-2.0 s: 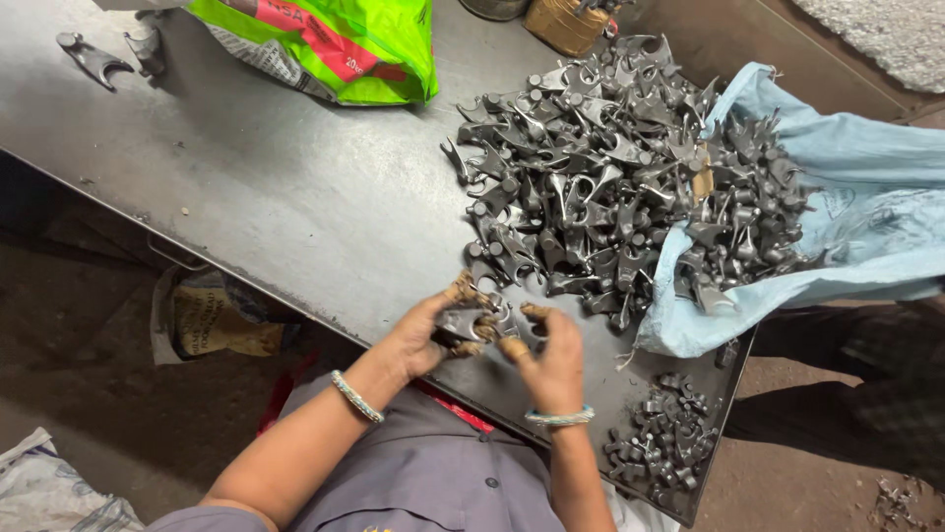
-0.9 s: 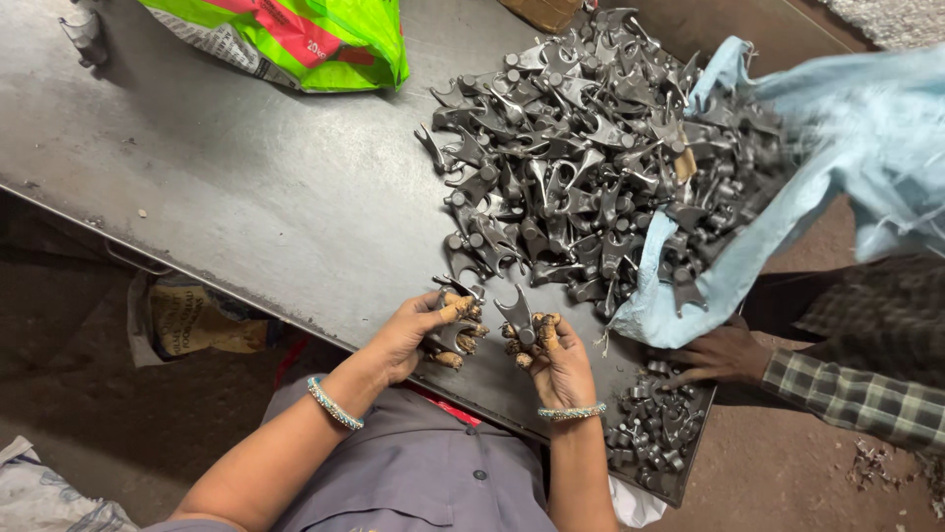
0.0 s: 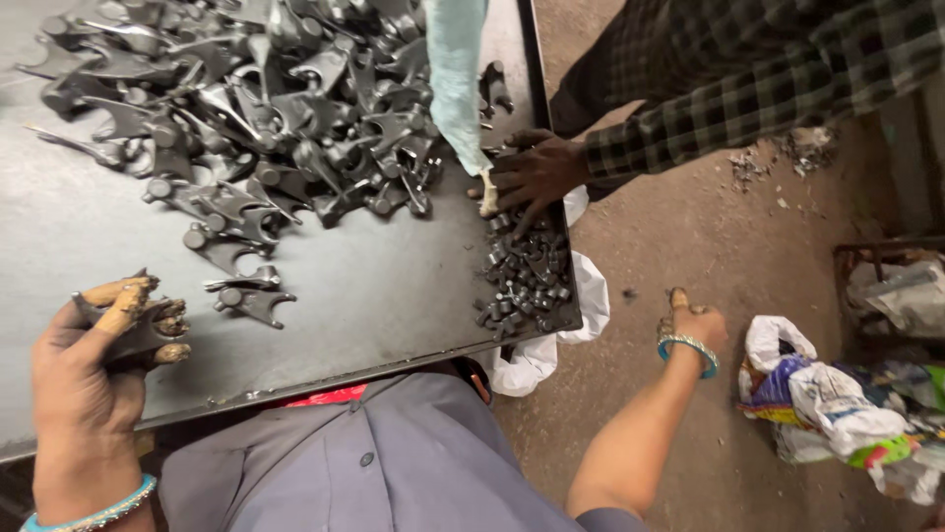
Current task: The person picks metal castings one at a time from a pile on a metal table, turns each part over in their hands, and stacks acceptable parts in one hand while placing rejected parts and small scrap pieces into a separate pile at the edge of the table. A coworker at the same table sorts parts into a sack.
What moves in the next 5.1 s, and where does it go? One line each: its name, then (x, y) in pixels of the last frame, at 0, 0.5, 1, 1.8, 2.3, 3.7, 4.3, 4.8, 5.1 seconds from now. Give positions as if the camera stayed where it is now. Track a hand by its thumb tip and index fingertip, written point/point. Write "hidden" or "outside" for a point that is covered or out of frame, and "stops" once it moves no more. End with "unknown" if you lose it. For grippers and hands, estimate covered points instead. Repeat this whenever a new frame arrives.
first bunch of forked metal castings: (130, 331) (187, 319) (210, 309) (297, 305) (223, 295) hidden hidden hidden hidden
forked metal casting: (248, 279) (248, 279) (315, 262) (356, 266) (325, 246) (333, 231) (367, 273) hidden hidden
forked metal casting: (254, 304) (254, 304) (255, 295) (297, 276) hidden hidden hidden hidden hidden
forked metal casting: hidden hidden hidden (197, 237) (197, 237) (197, 237) (197, 237) (242, 220) (215, 209)
left hand: (123, 304)/(131, 291) (205, 286)/(196, 274) (244, 296)/(223, 278) (284, 274)/(312, 261) (193, 273)/(227, 251) (140, 252)/(125, 223) (333, 277)/(339, 274) (246, 206)/(245, 189) (191, 199)/(194, 184)
right hand: (674, 291)/(685, 310) (351, 301)/(332, 262) (336, 280)/(330, 228) (395, 252)/(377, 251) (331, 263)/(332, 229) (360, 241)/(362, 194) (397, 266)/(397, 250) (623, 303)/(639, 301) (580, 279)/(597, 273)

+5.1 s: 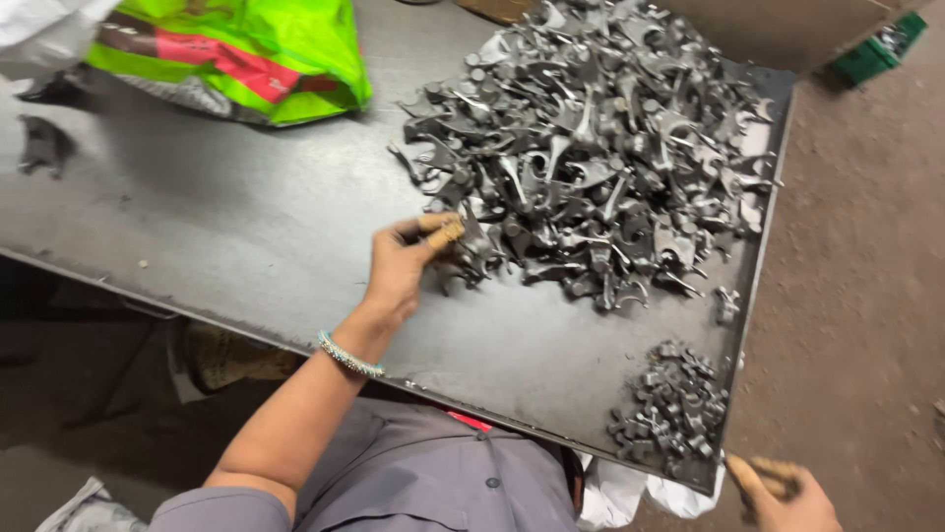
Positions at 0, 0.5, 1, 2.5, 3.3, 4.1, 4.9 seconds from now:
forked metal casting: (465, 248) (492, 311) (481, 314) hidden hidden hidden hidden
second bunch of forked metal castings: hidden hidden hidden (465, 340) (454, 324) (436, 327) (411, 315)
forked metal casting: hidden hidden hidden (477, 285) (556, 344) (445, 325) hidden
forked metal casting: hidden hidden hidden hidden (511, 293) (542, 330) (430, 305)
left hand: (451, 234)/(456, 224) (470, 303)/(478, 290) (456, 289)/(485, 284) (458, 293)/(479, 309) (470, 310)/(474, 300) (424, 280)/(470, 296) (400, 278)/(433, 283)
right hand: (728, 456)/(749, 459) (509, 327)/(512, 302) (514, 339)/(524, 307) (506, 320)/(514, 293) (567, 353)/(563, 340) (546, 339)/(555, 321) (465, 300)/(492, 276)

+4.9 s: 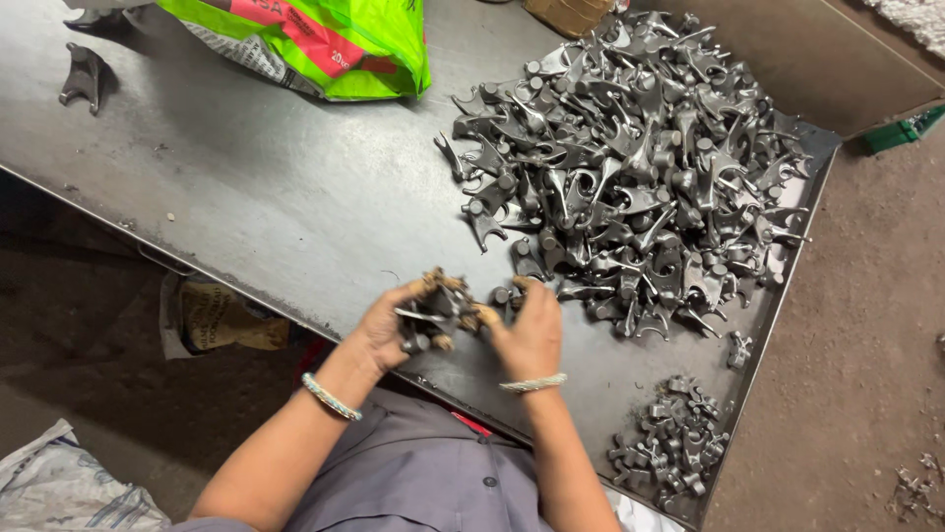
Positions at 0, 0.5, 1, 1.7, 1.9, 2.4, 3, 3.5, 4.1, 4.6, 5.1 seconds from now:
second bunch of forked metal castings: (436, 315) (450, 319) (432, 304) (51, 56) (51, 56) (51, 56) (51, 56) (51, 56) (51, 56) hidden hidden
forked metal casting: (506, 297) (525, 328) (449, 292) hidden hidden hidden hidden hidden hidden hidden hidden
forked metal casting: (527, 260) (527, 260) (527, 260) (511, 311) (511, 316) (521, 329) (698, 462) hidden hidden hidden hidden
forked metal casting: (484, 223) (484, 223) (484, 223) (484, 223) (484, 223) (497, 286) (539, 324) (539, 324) (531, 334) (536, 337) (682, 408)
forked metal casting: hidden hidden hidden hidden hidden (471, 245) (497, 309) (486, 323) (493, 348) (499, 353) (544, 325)
left hand: (430, 275)/(460, 286) (454, 286)/(474, 295) (414, 270)/(447, 268) (444, 197)/(428, 102) (467, 207)/(476, 105) (476, 285)/(472, 216) (484, 323)/(490, 293) (481, 307)/(484, 299) (491, 321)/(502, 323) (497, 325)/(509, 326) (506, 323)/(508, 291)
right hand: (488, 307)/(519, 287) (526, 343)/(544, 318) (505, 296)/(518, 277) (508, 300)/(527, 287) (526, 340)/(555, 311) (528, 346)/(550, 318) (690, 477)/(711, 464) (685, 524)/(710, 524) (534, 362)/(544, 327) (540, 362)/(551, 333) (681, 424)/(709, 420)

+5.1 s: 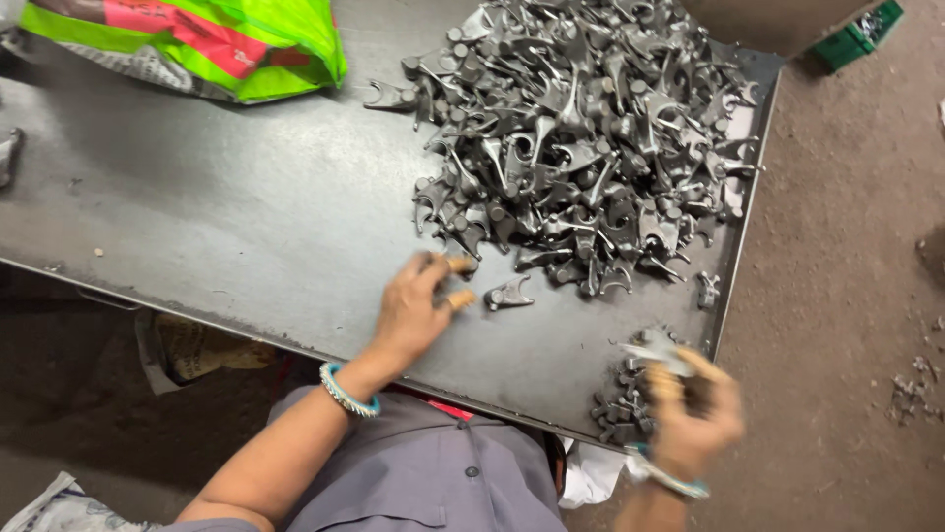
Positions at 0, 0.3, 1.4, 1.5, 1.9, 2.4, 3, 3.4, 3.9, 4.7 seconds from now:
forked metal casting: (659, 355) (812, 466) hidden hidden hidden hidden hidden hidden hidden hidden
forked metal casting: (508, 296) (508, 296) (520, 316) (514, 312) (533, 326) hidden hidden hidden hidden hidden
forked metal casting: (455, 266) (460, 261) (463, 274) (463, 274) (463, 274) (463, 274) (466, 289) (516, 324) (528, 338) hidden
left hand: (469, 301)/(465, 268) (451, 286)/(464, 250) (486, 326)/(495, 299) (482, 321)/(488, 296) (494, 333)/(501, 313) (450, 246)/(458, 200) (446, 249)/(449, 220) (443, 269)/(448, 243) (438, 272)/(448, 248) (439, 267)/(441, 230)
right hand: (658, 371)/(684, 362) (787, 452)/(828, 467) (547, 327)/(557, 288) (538, 323)/(550, 284) (557, 336)/(561, 308) unknown

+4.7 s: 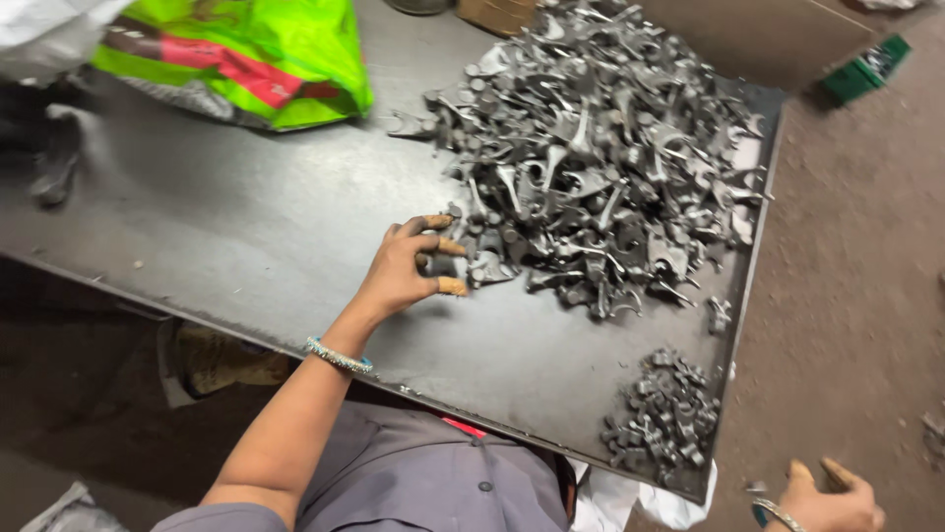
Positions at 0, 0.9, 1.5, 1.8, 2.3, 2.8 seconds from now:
forked metal casting: (487, 269) (512, 321) (512, 342) (513, 351) hidden hidden
forked metal casting: (444, 266) (460, 302) stops
left hand: (455, 288)/(458, 253) (474, 299)/(473, 268) (484, 326)/(487, 323) (493, 336)/(492, 328) (436, 293)/(451, 255) (428, 287)/(448, 258)
right hand: (787, 466)/(815, 463) (530, 334)/(552, 303) (535, 357)/(547, 321) (542, 363)/(548, 328) (743, 486)/(746, 482) (520, 340)/(511, 309)

